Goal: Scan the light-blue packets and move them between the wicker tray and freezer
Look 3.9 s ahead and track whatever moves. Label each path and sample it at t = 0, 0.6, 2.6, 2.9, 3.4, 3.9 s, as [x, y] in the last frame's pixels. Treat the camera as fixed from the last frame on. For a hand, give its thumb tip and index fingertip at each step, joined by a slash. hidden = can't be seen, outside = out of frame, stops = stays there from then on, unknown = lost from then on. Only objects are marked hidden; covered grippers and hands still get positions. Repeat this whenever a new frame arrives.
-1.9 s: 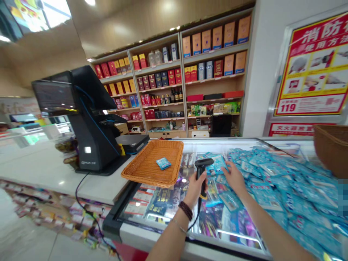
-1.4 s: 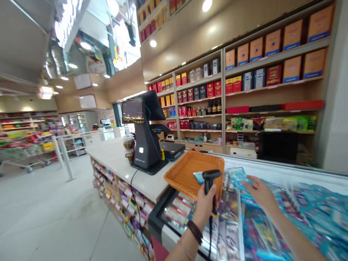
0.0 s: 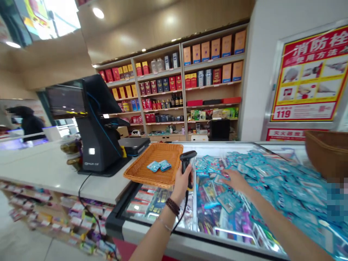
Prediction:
black barcode scanner: [186, 162] [202, 173] [144, 169] [130, 171] [154, 165] [194, 166]
light-blue packet: [221, 177] [221, 172] [176, 159] [155, 169] stops
left hand: [192, 163]/[190, 171] [208, 173]/[206, 180] [147, 168]/[149, 175] [135, 168]/[137, 176] [160, 165]/[159, 172] [200, 168]/[198, 174]
right hand: [220, 177]/[220, 172] [222, 167]/[220, 168] [178, 153]/[180, 158] [169, 160]/[167, 157] [194, 157]/[192, 156] unknown

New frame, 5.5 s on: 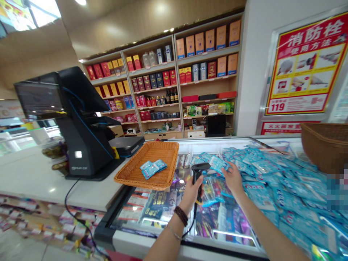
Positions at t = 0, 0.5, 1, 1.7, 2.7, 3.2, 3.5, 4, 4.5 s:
black barcode scanner: [198, 175] [180, 168] [132, 172] [137, 170] [189, 173] [187, 172] [188, 172] [189, 173] [173, 169]
light-blue packet: [218, 165] [203, 160] [163, 158] [145, 169] stops
light-blue packet: hidden hidden hidden hidden [207, 167] [207, 163] [207, 163] [207, 164] [185, 165]
left hand: [204, 175]/[202, 179] [185, 168]/[185, 174] [135, 172]/[138, 179] [142, 169]/[144, 177] [194, 171]/[192, 178] [192, 172]/[192, 178] [193, 173]/[192, 178] [194, 174]/[194, 179] [177, 169]/[178, 175]
right hand: [221, 166]/[223, 162] [209, 161]/[213, 158] [174, 155]/[176, 151] [182, 155]/[181, 149] [206, 171]/[209, 163] [210, 166]/[212, 165] stops

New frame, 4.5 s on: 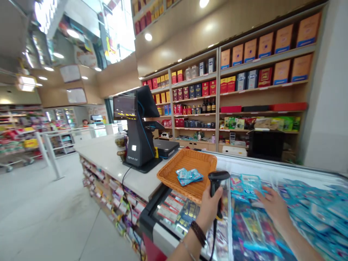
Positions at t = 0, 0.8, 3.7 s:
black barcode scanner: [216, 183] [166, 175] [238, 191]
light-blue packet: [226, 183] [187, 173] [187, 173]
left hand: [223, 185]/[220, 192] [171, 175]/[170, 182] [247, 195]/[241, 200]

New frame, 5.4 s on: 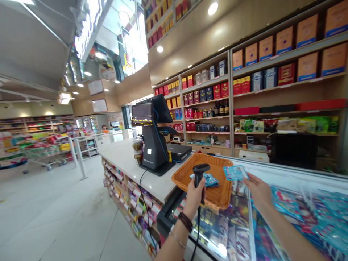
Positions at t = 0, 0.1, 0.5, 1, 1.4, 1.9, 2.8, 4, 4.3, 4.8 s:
black barcode scanner: [199, 175] [192, 175] [183, 179] [223, 179] [272, 197] [273, 205] [275, 208] [198, 175] [184, 177] [203, 179]
light-blue packet: hidden [223, 173] [201, 179] [201, 179] [201, 179] [201, 179] [201, 179] hidden hidden hidden
light-blue packet: hidden hidden hidden hidden [341, 236] [288, 200] [293, 198] [222, 180] [209, 176] [211, 179]
left hand: [206, 176]/[203, 184] [198, 176]/[196, 183] [188, 179]/[187, 187] [233, 183]/[228, 191] [287, 203]/[278, 212] [289, 211]/[280, 219] [292, 215]/[281, 221] [204, 176]/[202, 183] [190, 176]/[189, 186] [211, 182]/[208, 190]

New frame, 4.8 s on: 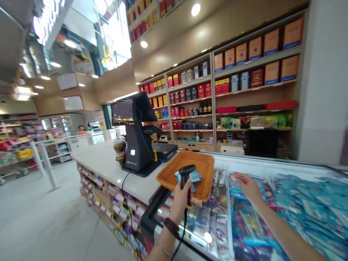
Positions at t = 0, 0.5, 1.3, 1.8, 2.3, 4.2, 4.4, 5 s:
black barcode scanner: [185, 176] [236, 184] [244, 190] [245, 192] [251, 197] [168, 175] [168, 178] [218, 181]
light-blue packet: hidden hidden [284, 194] [282, 189] [275, 187] hidden [190, 178] [190, 178]
left hand: [192, 178]/[190, 186] [246, 190]/[241, 197] [254, 195]/[248, 202] [255, 198]/[249, 205] [261, 205]/[253, 209] [174, 176]/[172, 183] [174, 179]/[172, 187] [226, 186]/[222, 193]
right hand: [236, 177]/[233, 175] [337, 208]/[342, 200] [280, 193]/[289, 183] [281, 189]/[290, 182] [282, 187]/[284, 188] unknown

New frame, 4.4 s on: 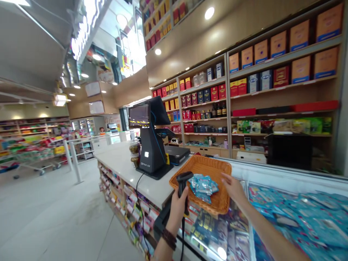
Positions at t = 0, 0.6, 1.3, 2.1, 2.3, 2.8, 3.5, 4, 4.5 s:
black barcode scanner: [183, 183] [239, 193] [279, 215] [282, 218] [279, 214] [223, 186] [175, 185] [223, 186] [271, 208]
light-blue packet: hidden outside [317, 218] [318, 220] [316, 216] [259, 200] [206, 185] stops
left hand: [189, 185]/[187, 194] [250, 199]/[245, 208] [295, 225]/[285, 230] [297, 229]/[284, 232] [294, 226]/[283, 230] [230, 190]/[227, 197] [181, 186]/[181, 195] [233, 192]/[228, 199] [286, 215]/[277, 222]
right hand: [221, 178]/[219, 175] [339, 218]/[338, 215] [320, 222]/[314, 209] stops

